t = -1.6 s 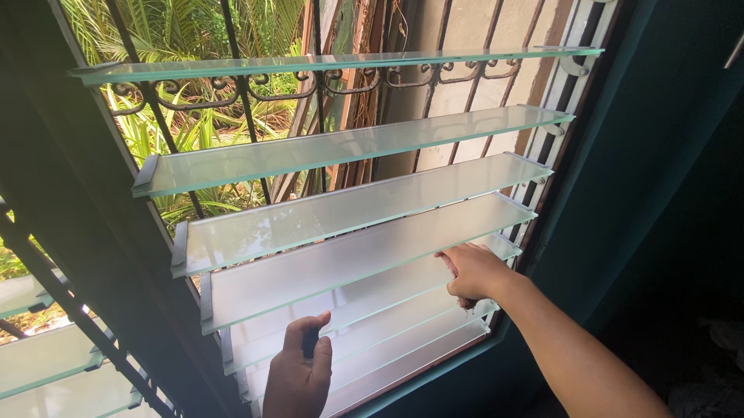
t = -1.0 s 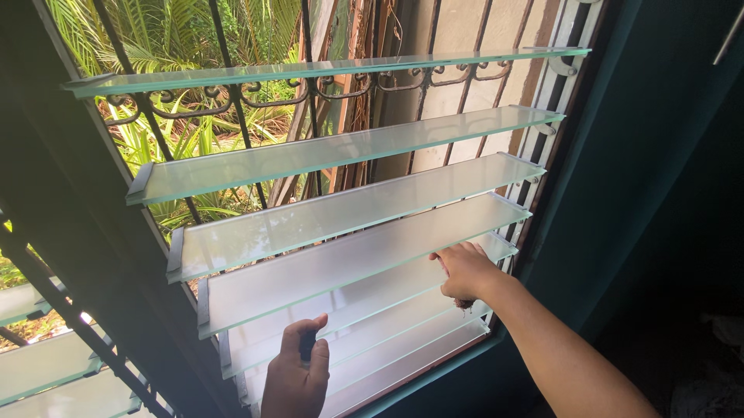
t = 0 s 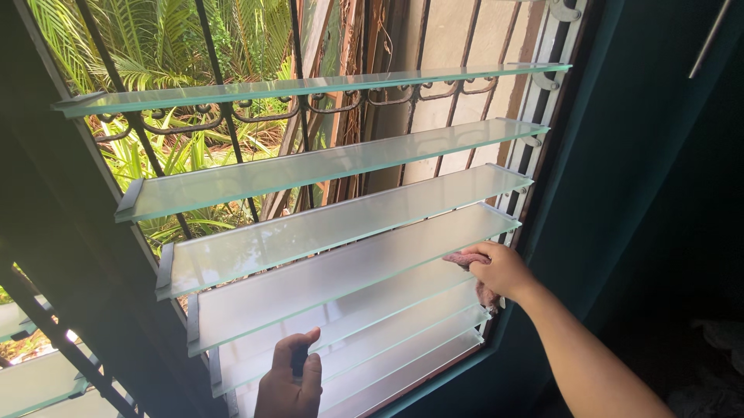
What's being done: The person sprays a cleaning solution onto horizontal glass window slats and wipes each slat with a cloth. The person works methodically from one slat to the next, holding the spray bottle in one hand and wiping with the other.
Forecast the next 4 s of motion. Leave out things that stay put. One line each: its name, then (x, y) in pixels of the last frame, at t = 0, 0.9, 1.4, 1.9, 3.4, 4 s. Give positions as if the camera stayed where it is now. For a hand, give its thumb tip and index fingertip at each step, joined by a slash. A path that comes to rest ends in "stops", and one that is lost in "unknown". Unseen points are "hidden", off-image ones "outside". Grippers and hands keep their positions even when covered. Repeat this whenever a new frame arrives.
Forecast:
pink cleaning cloth: (474, 271) (459, 257) (359, 303) (461, 256) (438, 270) (368, 279)
left hand: (315, 354)/(308, 335) (313, 356)/(307, 334) (315, 356)/(310, 335) (317, 355)/(308, 337) (318, 364)/(313, 346) (310, 370)/(303, 350)
right hand: (474, 265)/(462, 252) (454, 252)/(453, 249) (368, 300)/(367, 302) (460, 254)/(460, 254) (408, 280)/(422, 259) (356, 299)/(357, 288)

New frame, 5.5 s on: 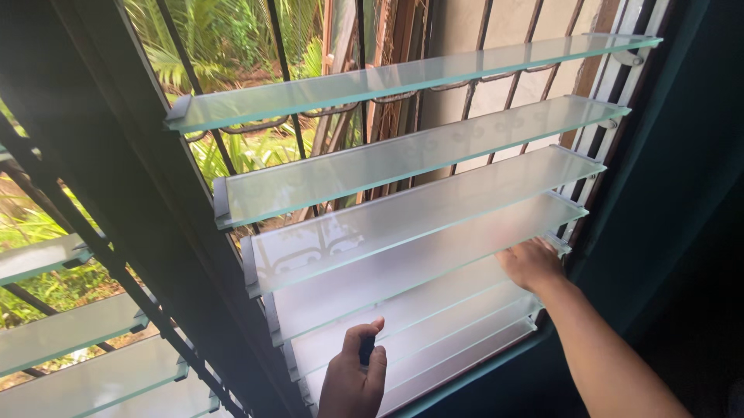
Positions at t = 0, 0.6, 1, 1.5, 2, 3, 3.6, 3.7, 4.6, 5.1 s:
pink cleaning cloth: (515, 247) (459, 268) (516, 245) (453, 276) (503, 253) (527, 243) (525, 242) (525, 242) (530, 242) (514, 248)
left hand: (377, 352)/(372, 332) (379, 344)/(374, 327) (379, 338)/(374, 317) stops
right hand: (499, 251)/(503, 245) (456, 286)/(456, 273) (507, 244)/(510, 245) (469, 281)/(458, 272) (516, 256)/(507, 248) (518, 242)/(527, 232) (515, 241)/(515, 240) (524, 235)/(524, 231) (510, 250)/(527, 240) (495, 257)/(509, 245)

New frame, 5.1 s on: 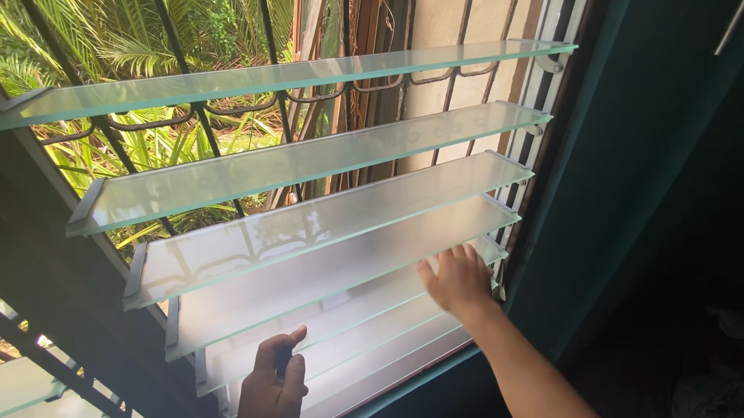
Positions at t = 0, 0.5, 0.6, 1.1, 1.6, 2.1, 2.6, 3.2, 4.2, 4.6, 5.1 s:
small spray bottle with dark nozzle: (282, 362) (281, 364) (280, 365) (276, 360) (272, 368) (276, 370) outside outside outside outside outside
pink cleaning cloth: (442, 258) (443, 256) (443, 255) (411, 263) (352, 291) (385, 275) (385, 283) (316, 288) (198, 375) (213, 391) (217, 384)
left hand: (299, 356)/(292, 339) (296, 359)/(291, 338) (295, 359)/(290, 336) (288, 356)/(285, 337) (289, 357)/(283, 338) (290, 361)/(283, 343) outside/(245, 405) outside outside outside outside
right hand: (423, 267)/(439, 255) (420, 254)/(439, 239) (422, 266)/(438, 254) (403, 265)/(418, 260) (352, 301)/(353, 288) (367, 276)/(381, 260) (366, 285)/(385, 274) (300, 311)/(312, 298) outside/(201, 370) (224, 401)/(221, 388) (219, 398)/(227, 391)

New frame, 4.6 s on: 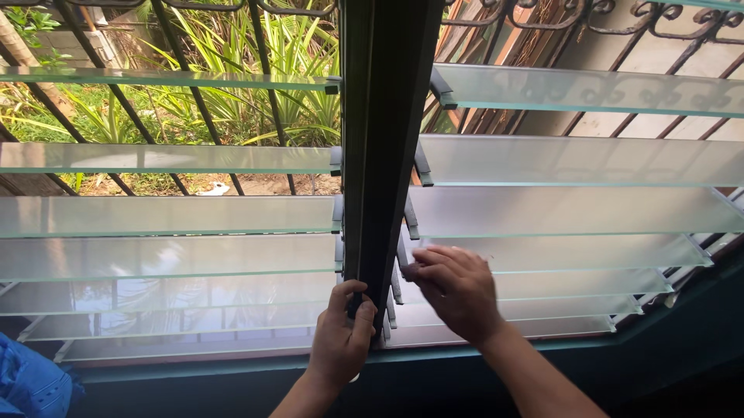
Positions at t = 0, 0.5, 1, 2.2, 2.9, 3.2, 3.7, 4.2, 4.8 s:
small spray bottle with dark nozzle: (353, 311) (361, 302) (389, 298) (418, 288) (412, 290) (406, 294) (380, 309) (378, 307) (400, 286)
pink cleaning cloth: (413, 271) (419, 267) (546, 246) (502, 254) (636, 245) (579, 227) (423, 237) (574, 229) (411, 261)
left hand: (369, 306)/(362, 287) (376, 300)/(370, 280) (408, 296)/(400, 278) (437, 285)/(432, 269) (430, 285)/(423, 270) (424, 290)/(417, 274) (397, 299)/(389, 284) (395, 300)/(386, 284) (417, 281)/(412, 263)
right hand: (418, 282)/(421, 271) (418, 278)/(426, 276) (553, 239)/(554, 243) (517, 272)/(510, 254) (647, 230)/(647, 232) (573, 219)/(575, 217) (415, 228)/(408, 221) (556, 224)/(557, 224) (403, 261)/(397, 249)

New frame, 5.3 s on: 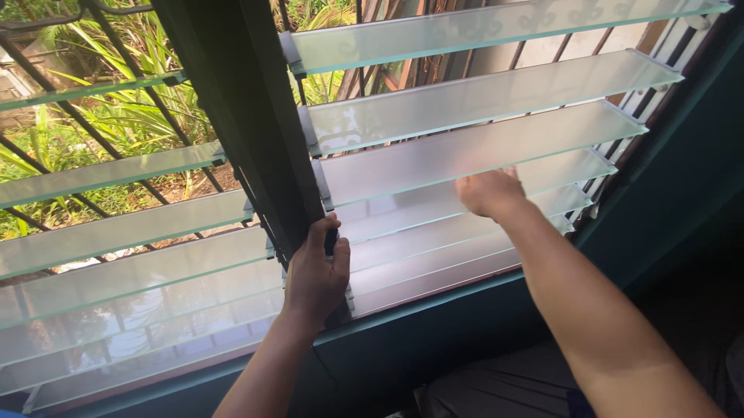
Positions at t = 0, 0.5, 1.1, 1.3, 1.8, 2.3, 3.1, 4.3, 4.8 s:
small spray bottle with dark nozzle: (330, 246) (322, 264) (319, 262) (326, 256) (336, 259) (325, 265) (309, 278) (321, 280) (315, 285)
pink cleaning cloth: (474, 176) (417, 205) (452, 182) (454, 172) (468, 207) (411, 218) (350, 218) (340, 245) (379, 233)
left hand: (343, 242)/(334, 223) (335, 258)/(327, 243) (331, 254)/(322, 241) (337, 250)/(329, 235) (345, 250)/(336, 239) (339, 255)/(326, 245) (322, 270)/(310, 257) (334, 272)/(325, 260) (329, 274)/(319, 261)
right hand: (457, 175)/(460, 164) (416, 204)/(419, 203) (464, 190)/(441, 166) (461, 180)/(441, 158) (467, 210)/(466, 195) (400, 218)/(407, 221) (337, 225)/(346, 229) (356, 258)/(344, 244) (387, 236)/(384, 226)

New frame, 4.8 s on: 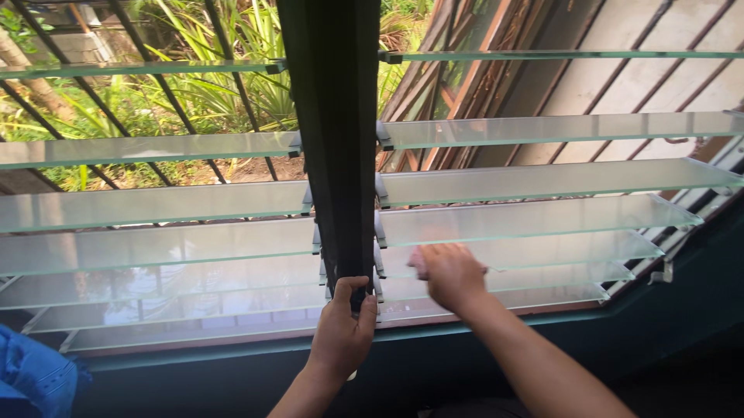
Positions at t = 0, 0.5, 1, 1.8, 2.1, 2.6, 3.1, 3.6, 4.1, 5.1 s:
small spray bottle with dark nozzle: (357, 304) (364, 302) (367, 301) (426, 286) (461, 284) (549, 257) (614, 248) (583, 263) (489, 263) (469, 268)
pink cleaning cloth: (420, 262) (450, 264) (528, 253) (543, 259) (582, 256) (629, 251) (650, 249) (605, 247) (584, 262) (594, 260)
left hand: (372, 297)/(363, 282) (378, 298)/(370, 282) (381, 298)/(373, 284) (443, 279)/(433, 264) (476, 279)/(467, 266) (566, 255)/(557, 242) (633, 250)/(623, 233) (600, 263)/(591, 246) (503, 262)/(493, 247) (482, 268)/(475, 253)
right hand: (427, 267)/(426, 257) (459, 263)/(450, 249) (530, 265)/(530, 249) (547, 275)/(543, 239) (587, 275)/(586, 237) (635, 272)/(639, 230) (659, 271)/(659, 230) (599, 253)/(608, 228) (548, 233)/(550, 221) (578, 242)/(573, 248)

